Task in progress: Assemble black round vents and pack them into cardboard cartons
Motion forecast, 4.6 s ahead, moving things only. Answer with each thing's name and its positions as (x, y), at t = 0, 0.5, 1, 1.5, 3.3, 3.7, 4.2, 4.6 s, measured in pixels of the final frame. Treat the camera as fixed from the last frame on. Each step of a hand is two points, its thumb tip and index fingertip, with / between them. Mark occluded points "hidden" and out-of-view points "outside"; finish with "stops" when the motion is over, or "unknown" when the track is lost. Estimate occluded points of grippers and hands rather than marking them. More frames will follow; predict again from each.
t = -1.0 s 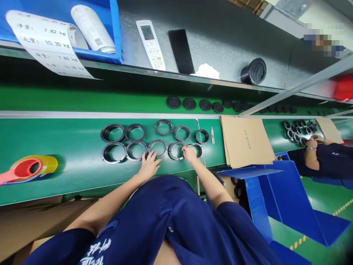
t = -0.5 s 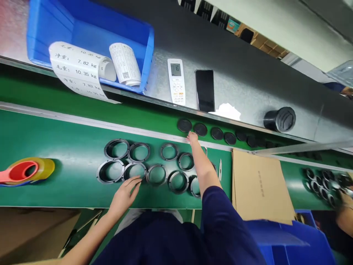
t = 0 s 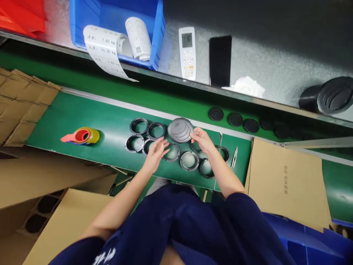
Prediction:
black round louvered vent cover: (180, 130) (193, 170) (192, 191) (196, 186) (207, 170) stops
black round louvered vent cover: (216, 114) (216, 114) (216, 114) (216, 114) (206, 111) (180, 146) (191, 167) (203, 177)
left hand: (162, 147)/(165, 141) (181, 164)/(196, 157) (169, 180)/(194, 171) (172, 172)/(199, 168) (155, 167)/(159, 164) (163, 139)/(170, 131) (179, 163)/(187, 149) (193, 168)/(202, 159)
right hand: (189, 134)/(194, 135) (205, 170)/(201, 170) (201, 181)/(191, 175) (218, 184)/(201, 174) (208, 110)/(206, 114) (182, 157)/(187, 163) (211, 185)/(204, 176) (216, 177)/(204, 168)

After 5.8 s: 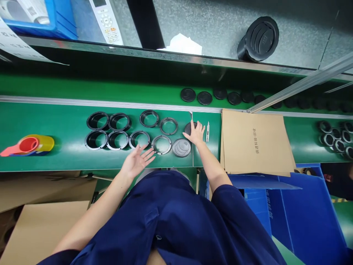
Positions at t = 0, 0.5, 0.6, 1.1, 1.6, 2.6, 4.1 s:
black round louvered vent cover: (188, 95) (188, 95) (188, 95) (150, 113) (132, 146) (144, 155) (161, 146)
black round louvered vent cover: (205, 98) (205, 98) (205, 98) (205, 98) (205, 98) (205, 98) (184, 94)
left hand: (139, 146)/(148, 145) (121, 146)/(129, 144) (122, 144)/(129, 142) (136, 116)/(136, 105) unknown
right hand: (184, 132)/(193, 120) (189, 107)/(190, 106) (189, 100)/(189, 102) (154, 110)/(163, 119) (143, 151)/(148, 158) (148, 172)/(141, 156) (184, 94)/(182, 97)

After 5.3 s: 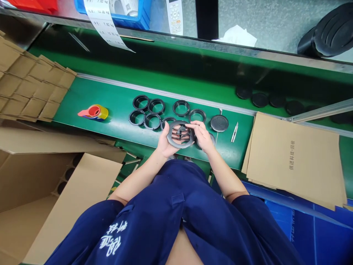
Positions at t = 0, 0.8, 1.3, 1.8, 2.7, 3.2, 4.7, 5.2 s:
black round louvered vent cover: (180, 134) (197, 116) (195, 113) (199, 115) stops
black round louvered vent cover: (243, 93) (243, 93) (243, 93) (233, 89) (174, 121) (177, 130) (180, 108) (182, 108)
black round louvered vent cover: (259, 99) (259, 99) (259, 99) (259, 99) (259, 99) (259, 99) (259, 99) (217, 110)
left hand: (167, 122)/(185, 125) (162, 121)/(172, 125) (151, 122)/(159, 124) (164, 117)/(167, 116) (159, 109)/(176, 107) (158, 116)/(181, 117) (141, 121)/(152, 123) (156, 120)/(161, 124)
right hand: (196, 127)/(186, 125) (187, 123)/(196, 108) (193, 110)/(196, 103) (228, 82)/(225, 86) (181, 116)/(175, 115) (191, 116)/(181, 122) (176, 104)/(180, 97) unknown

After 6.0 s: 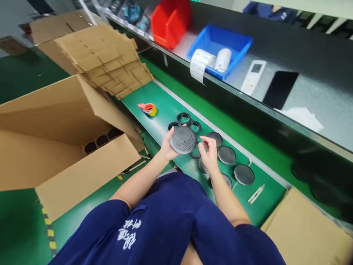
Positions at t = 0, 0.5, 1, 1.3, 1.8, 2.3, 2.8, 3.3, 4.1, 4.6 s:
black round louvered vent cover: (215, 140) (215, 140) (215, 140) (215, 140) (215, 140) (215, 140) (213, 140) (178, 130) (123, 137) (128, 139)
black round louvered vent cover: (183, 140) (193, 155) (194, 155) (182, 164) (197, 150) (195, 148) (206, 154) (142, 147) (124, 145) (123, 149)
left hand: (173, 126)/(184, 125) (188, 141)/(204, 154) (189, 141)/(205, 153) (181, 149)/(189, 159) (184, 146)/(186, 140) (175, 135)/(177, 129) (195, 157)/(205, 143) (135, 154)/(120, 136) (116, 146)/(114, 137) (119, 147)/(116, 140)
right hand: (197, 144)/(196, 138) (205, 162)/(196, 156) (214, 160)/(200, 153) (174, 176)/(179, 157) (184, 151)/(197, 139) (185, 139)/(194, 133) (209, 146)/(213, 131) (172, 138)/(178, 120) (122, 143)/(122, 132) (125, 141)/(127, 135)

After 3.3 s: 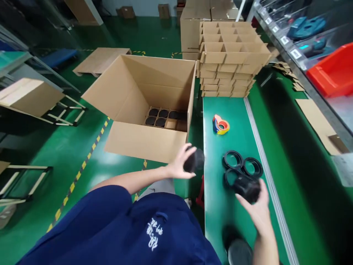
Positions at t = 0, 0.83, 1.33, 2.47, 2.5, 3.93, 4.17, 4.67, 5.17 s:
black round louvered vent cover: (240, 252) (240, 252) (240, 252) (240, 252) (240, 252) (145, 127) (147, 131) (147, 132) (146, 128)
black round louvered vent cover: outside outside outside outside outside (156, 128) (155, 134) stops
black round louvered vent cover: (249, 191) (179, 123) (180, 126) hidden hidden (181, 126) stops
black round louvered vent cover: (194, 160) (171, 122) (170, 124) hidden hidden (170, 124) stops
left hand: (193, 175)/(195, 148) (170, 127)/(174, 118) (171, 128)/(173, 121) unknown
right hand: (236, 193)/(259, 180) (176, 128)/(182, 119) (177, 127)/(182, 123) (205, 173)/(208, 168) (218, 188)/(221, 182) (156, 133)/(153, 123) (154, 139)/(152, 129) (153, 138)/(152, 133) unknown

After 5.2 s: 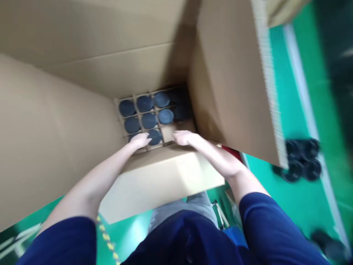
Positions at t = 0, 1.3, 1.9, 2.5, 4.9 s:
black round louvered vent cover: hidden (312, 227) (163, 131) (172, 132) hidden
black round louvered vent cover: hidden outside (174, 127) (179, 124) hidden
left hand: (150, 139)/(149, 138) (321, 255)/(326, 224) (165, 141)/(165, 122) (174, 138)/(175, 129) outside

